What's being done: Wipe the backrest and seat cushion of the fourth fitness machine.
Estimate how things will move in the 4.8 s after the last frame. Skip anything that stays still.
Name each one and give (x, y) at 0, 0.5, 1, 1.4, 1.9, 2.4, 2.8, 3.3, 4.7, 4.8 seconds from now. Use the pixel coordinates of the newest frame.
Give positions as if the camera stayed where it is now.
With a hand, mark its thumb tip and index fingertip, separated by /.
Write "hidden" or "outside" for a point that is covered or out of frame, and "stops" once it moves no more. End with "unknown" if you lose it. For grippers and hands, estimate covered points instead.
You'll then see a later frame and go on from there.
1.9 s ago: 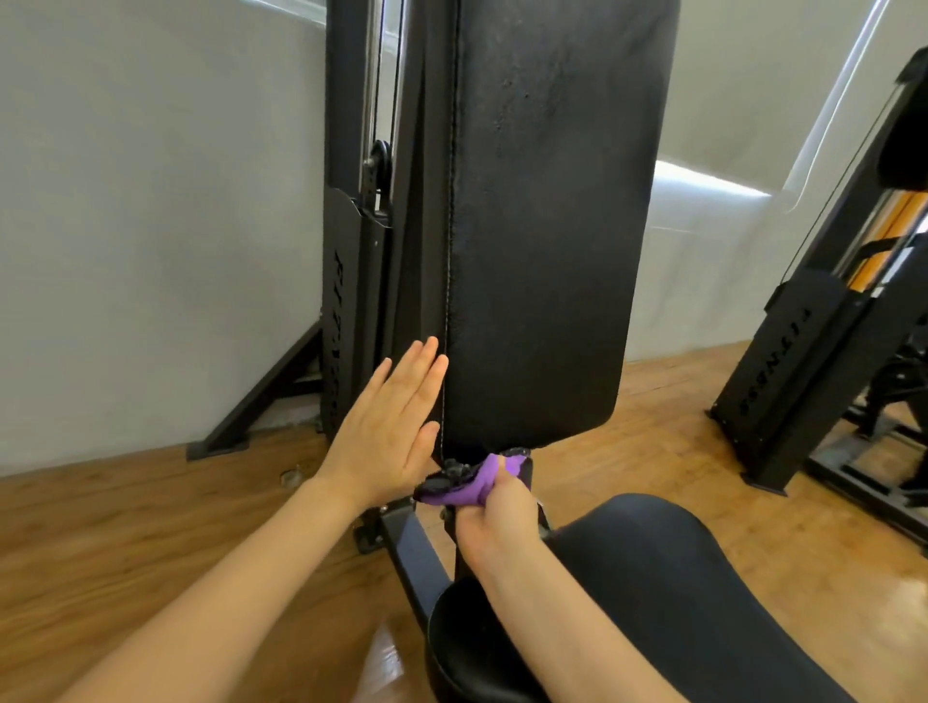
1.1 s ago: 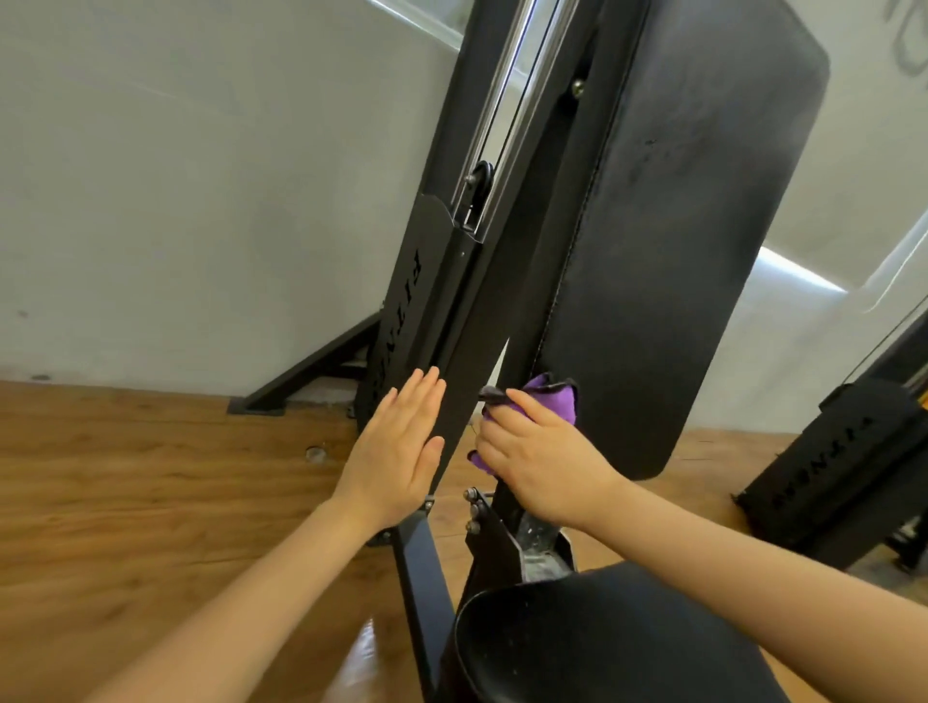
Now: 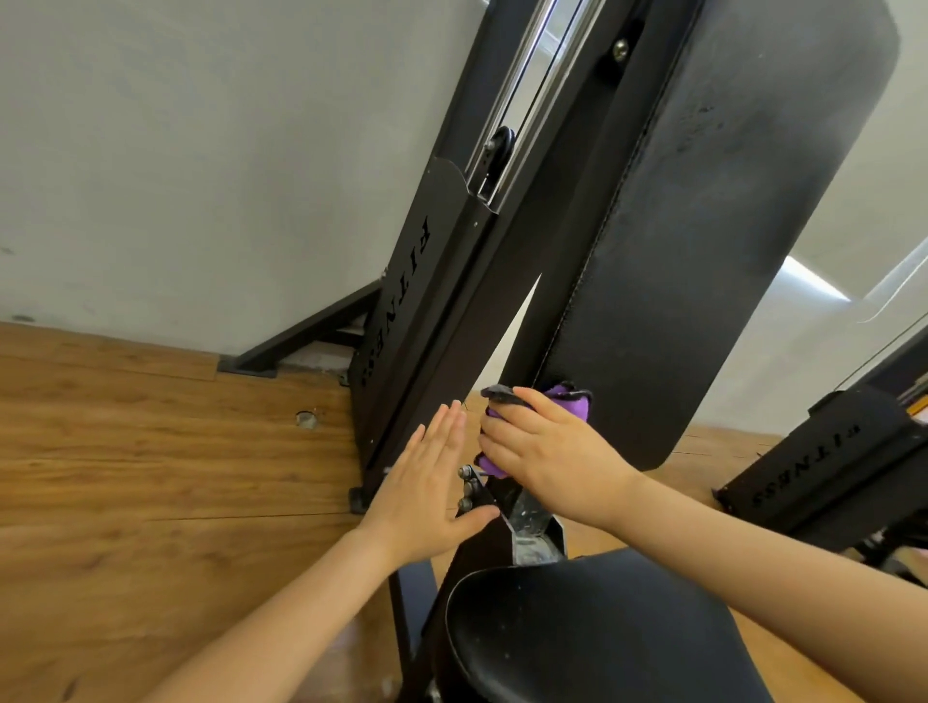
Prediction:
purple towel with black trim: (534, 417) (592, 292) (601, 249) (629, 164) (669, 57) (661, 107) (664, 68) (682, 66) (741, 103) (760, 78)
left hand: (498, 506)/(465, 406) (524, 456)/(488, 357) (579, 353)/(541, 273) (583, 345)/(549, 264) (607, 281)/(592, 177) (610, 252)/(601, 158) (607, 255)/(601, 167) (608, 254)/(599, 167) (659, 155)/(673, 45) (656, 159)/(682, 44)
right hand: (521, 471)/(487, 449) (598, 332)/(548, 295) (586, 286)/(563, 262) (617, 193)/(599, 178) (715, 84)/(645, 60) (680, 101)/(628, 104) (653, 92)/(633, 101) (668, 112)/(630, 108) (706, 121)/(693, 61) (736, 97)/(719, 31)

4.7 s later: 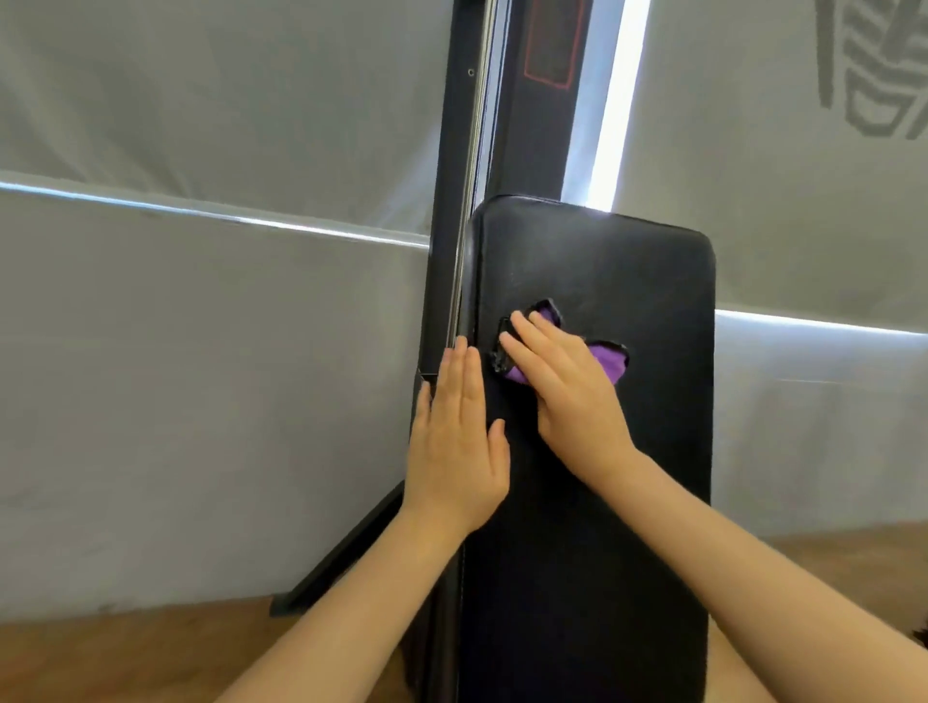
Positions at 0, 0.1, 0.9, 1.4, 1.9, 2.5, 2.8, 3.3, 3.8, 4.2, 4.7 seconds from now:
purple towel with black trim: (558, 352) (561, 333) (640, 219) (691, 233) (657, 204) (686, 257) (715, 227) (677, 267) (341, 467) hidden hidden
left hand: (495, 423)/(467, 346) (496, 424)/(473, 343) (515, 222)/(499, 155) (621, 237)/(557, 189) (620, 245)/(562, 180) (609, 255)/(563, 176) (613, 258)/(566, 176) (616, 248)/(558, 178) (148, 444)/(26, 283) unknown
right hand: (533, 375)/(505, 334) (548, 352)/(510, 314) (620, 240)/(585, 201) (686, 243)/(669, 230) (620, 199)/(595, 195) (678, 310)/(642, 234) (708, 259)/(691, 213) (661, 293)/(619, 239) (321, 443)/(170, 341) unknown

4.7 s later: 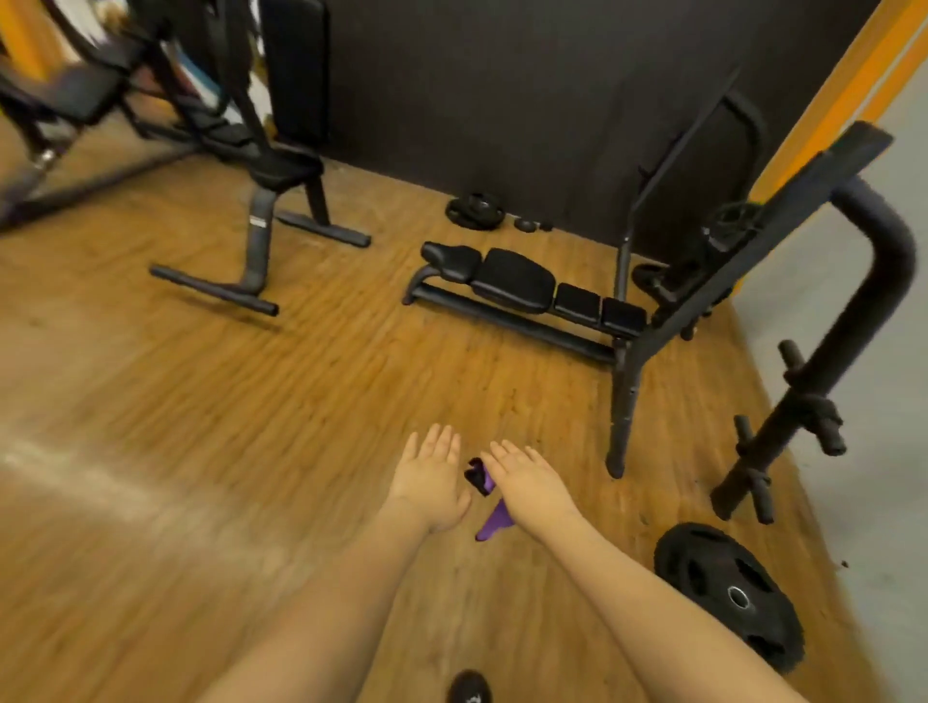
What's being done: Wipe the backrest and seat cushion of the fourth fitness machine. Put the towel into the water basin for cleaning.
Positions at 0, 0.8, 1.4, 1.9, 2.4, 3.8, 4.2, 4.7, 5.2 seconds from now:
purple towel with black trim: (492, 502) (222, 370) (17, 237) outside outside outside outside outside outside
left hand: (469, 480)/(454, 423) (206, 361)/(160, 340) outside outside outside outside outside outside outside
right hand: (487, 504)/(480, 440) (216, 344)/(184, 333) (0, 217)/outside outside outside outside outside outside outside

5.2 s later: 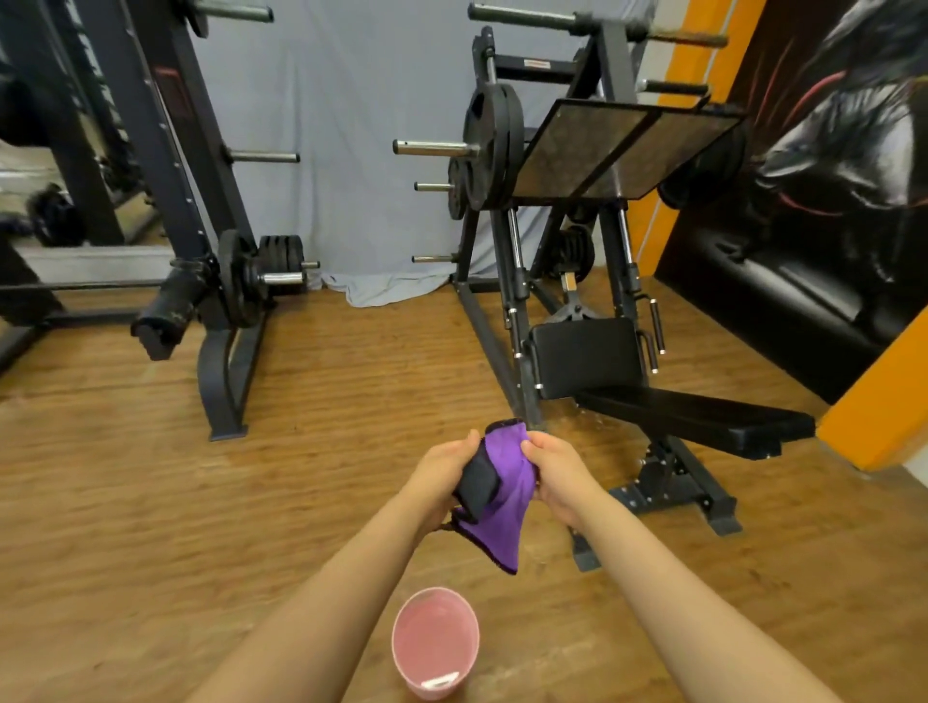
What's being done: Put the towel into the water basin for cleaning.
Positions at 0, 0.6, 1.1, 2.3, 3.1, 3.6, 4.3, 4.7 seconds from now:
purple towel with black trim: (493, 490) (501, 450) (518, 455) (501, 489) (534, 452) (512, 448) (502, 429) (496, 438)
left hand: (481, 436)/(499, 455) (523, 405)/(532, 411) (497, 402)/(507, 405) (525, 435)/(533, 414) (501, 429)/(508, 398) (479, 382)/(484, 371) (499, 355)/(515, 345) (461, 342)/(470, 330)
right hand: (520, 444)/(499, 447) (522, 376)/(523, 387) (546, 403)/(536, 418) (540, 440)/(519, 415) (529, 399)/(524, 396) (545, 380)/(546, 400) (563, 379)/(547, 384) (523, 409)/(506, 418)

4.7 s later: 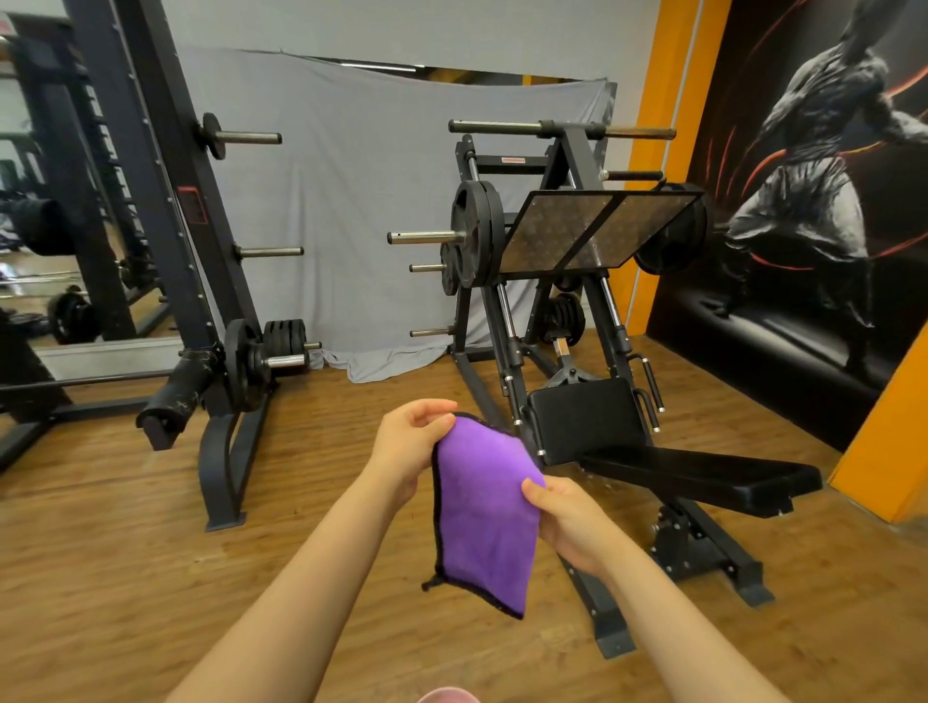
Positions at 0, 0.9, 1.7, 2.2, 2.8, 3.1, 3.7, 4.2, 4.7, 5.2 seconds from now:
purple towel with black trim: (486, 510) (500, 487) (509, 448) (518, 428) (508, 432) (502, 439) (507, 427) (510, 424) (518, 418) (524, 419)
left hand: (448, 419)/(456, 407) (482, 445)/(496, 451) (465, 425)/(472, 418) (477, 407)/(475, 385) (469, 424)/(470, 405) (458, 416)/(464, 409) (470, 410)/(469, 394) (473, 392)/(475, 371) (478, 404)/(482, 378) (504, 395)/(516, 368)
right hand: (508, 480)/(495, 490) (529, 458)/(515, 456) (553, 414)/(546, 404) (555, 399)/(553, 379) (538, 420)/(540, 394) (545, 415)/(545, 407) (548, 412)/(543, 394) (552, 422)/(543, 405) (549, 420)/(544, 395) (549, 414)/(526, 413)

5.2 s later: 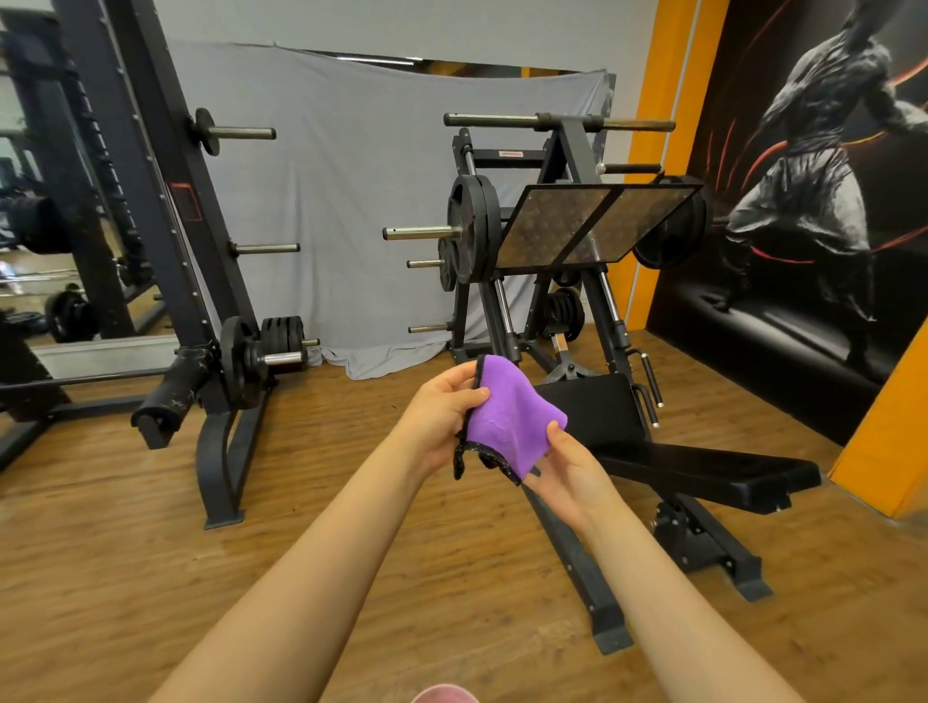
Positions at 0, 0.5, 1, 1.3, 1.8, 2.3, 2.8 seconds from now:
purple towel with black trim: (510, 419) (503, 418) (490, 470) (460, 526) (432, 637) (443, 691) (443, 695)
left hand: (490, 395)/(502, 367) (471, 390)/(489, 371) (461, 434)/(465, 441) (433, 490)/(432, 494) (423, 606)/(426, 600) (441, 664)/(443, 661) (438, 664)/(438, 667)
right hand: (535, 415)/(513, 412) (524, 418)/(521, 407) (514, 446)/(507, 443) (472, 534)/(469, 516) (448, 641)/(442, 646) outside/(455, 697) outside

